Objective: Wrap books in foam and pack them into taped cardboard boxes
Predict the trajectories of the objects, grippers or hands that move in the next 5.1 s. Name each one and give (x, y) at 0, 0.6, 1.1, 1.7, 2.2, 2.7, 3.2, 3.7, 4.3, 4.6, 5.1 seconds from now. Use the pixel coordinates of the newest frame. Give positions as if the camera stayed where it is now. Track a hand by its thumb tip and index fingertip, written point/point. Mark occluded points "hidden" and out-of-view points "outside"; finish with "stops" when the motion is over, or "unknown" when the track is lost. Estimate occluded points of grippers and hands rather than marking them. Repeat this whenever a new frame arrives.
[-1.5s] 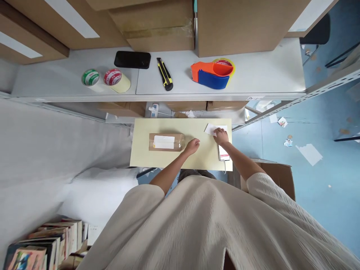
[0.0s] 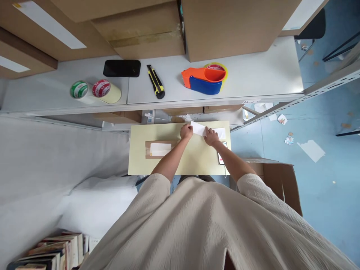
white adhesive label: (197, 128) (196, 130) (190, 130) (180, 131) (147, 149) (131, 156) (125, 157) (113, 163) (100, 170) stops
left hand: (191, 127)/(193, 129) (190, 128)/(191, 130) (185, 130)/(185, 129) (169, 132)/(172, 130) (145, 153)/(151, 152) (130, 161)/(134, 159) (122, 161)/(126, 159) (113, 164)/(117, 162) (99, 172)/(103, 169) (97, 172)/(101, 171) (100, 171)/(101, 169)
right hand: (205, 136)/(206, 126) (199, 139)/(204, 127) (198, 141)/(205, 128) (202, 135)/(202, 131) (143, 155)/(153, 153) (124, 165)/(134, 162) (120, 167)/(127, 164) (107, 172)/(117, 168) (96, 177)/(107, 171) (94, 178)/(103, 173) (92, 177)/(104, 172)

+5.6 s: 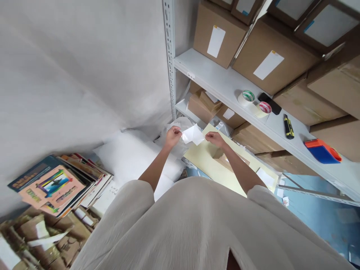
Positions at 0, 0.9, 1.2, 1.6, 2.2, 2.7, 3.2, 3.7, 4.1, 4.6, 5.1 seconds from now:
small taped cardboard parcel: (233, 160) (233, 160) (233, 160) (233, 160) (233, 160) (233, 160) (233, 160) (233, 160) (235, 158) (266, 181) (312, 260)
white adhesive label: (190, 135) (167, 131) (191, 133) (220, 137) (237, 156) (232, 157) (232, 157) (232, 155) (235, 157) (265, 180) (314, 260)
left hand: (180, 134)/(180, 130) (168, 133)/(166, 132) (189, 130)/(187, 130) (211, 135)/(207, 132) (229, 154)/(229, 146) (224, 155)/(225, 149) (224, 164)/(233, 156) (224, 161)/(226, 147) (226, 157)/(227, 148) (255, 172)/(264, 165) (302, 238)/(319, 241)
right hand: (205, 138)/(206, 139) (183, 136)/(181, 126) (194, 136)/(194, 134) (227, 143)/(230, 144) (245, 163)/(247, 163) (239, 165)/(241, 164) (231, 170)/(233, 156) (234, 169)/(242, 159) (237, 171)/(249, 161) (259, 193)/(281, 196) (291, 263)/outside

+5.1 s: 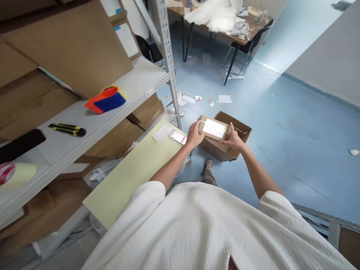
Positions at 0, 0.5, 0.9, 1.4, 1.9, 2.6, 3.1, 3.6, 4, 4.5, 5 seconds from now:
small taped cardboard parcel: (214, 129) (226, 127) (222, 132) (214, 135) (208, 137) (213, 130) hidden hidden hidden hidden hidden
white adhesive label: (214, 128) (225, 127) (222, 132) (214, 135) (208, 137) (213, 130) hidden hidden hidden hidden hidden
left hand: (201, 132)/(202, 120) (216, 129)/(218, 123) (212, 133)/(213, 129) (209, 138)/(210, 138) (206, 138)/(206, 137) (212, 131)/(214, 130) (189, 139)/(192, 136) (169, 165)/(169, 161) (166, 194)/(164, 189) (171, 252)/(168, 245) outside
right hand: (219, 142)/(230, 122) (229, 138)/(234, 127) (224, 142)/(229, 134) (215, 145)/(218, 140) (209, 146)/(212, 144) (223, 142)/(221, 142) (206, 134)/(204, 133) (175, 149)/(175, 150) (165, 174)/(164, 173) (160, 229)/(160, 225) outside

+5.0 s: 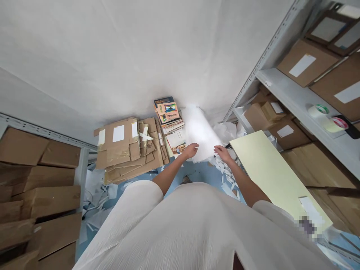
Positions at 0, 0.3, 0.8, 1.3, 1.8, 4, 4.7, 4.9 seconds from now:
small pink illustrated book: (170, 110) (170, 110) (169, 110) (175, 111) (216, 122) (270, 167) stops
left hand: (196, 149)/(199, 147) (178, 139)/(182, 135) (168, 123)/(168, 116) (173, 123)/(173, 117) (209, 130)/(207, 123) (257, 169)/(258, 167) (260, 173)/(262, 167) (261, 173)/(261, 167)
right hand: (214, 147)/(214, 148) (197, 135)/(197, 135) (178, 117)/(178, 116) (181, 116)/(182, 115) (220, 129)/(221, 129) (267, 177)/(270, 176) (269, 181)/(270, 179) (269, 180)/(269, 178)

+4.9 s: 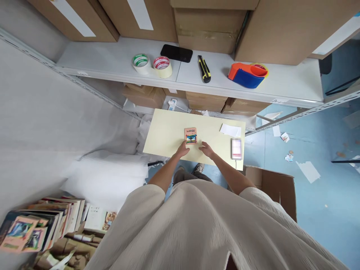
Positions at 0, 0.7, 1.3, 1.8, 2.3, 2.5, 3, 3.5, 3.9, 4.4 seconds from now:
small pink illustrated book: (191, 136) (191, 134) (193, 137) (187, 137) (180, 137) (180, 137) (178, 135) (174, 135) (172, 131) (163, 119)
right hand: (198, 148)/(199, 141) (195, 143)/(196, 137) (196, 141)/(197, 140) (188, 138)/(188, 138) unknown

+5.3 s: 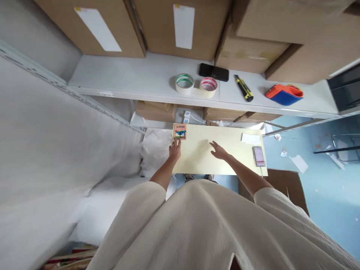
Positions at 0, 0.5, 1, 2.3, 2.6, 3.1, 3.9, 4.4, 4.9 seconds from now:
orange and blue tape dispenser: (284, 94) (284, 94) (283, 94) (249, 152) (252, 155) stops
left hand: (183, 152)/(181, 139) (207, 148)/(206, 136) (221, 155)/(221, 143) (221, 166)/(220, 160) (214, 171)/(213, 164) (186, 193)/(183, 185) (158, 223)/(153, 211) (158, 225)/(153, 213) (157, 227)/(152, 215)
right hand: (212, 151)/(209, 142) (271, 118)/(274, 107) (283, 99)/(282, 92) (245, 157)/(245, 157) (236, 154)/(234, 155) (204, 172)/(203, 174) (169, 203)/(167, 199) (163, 213)/(162, 211) (158, 213)/(159, 213)

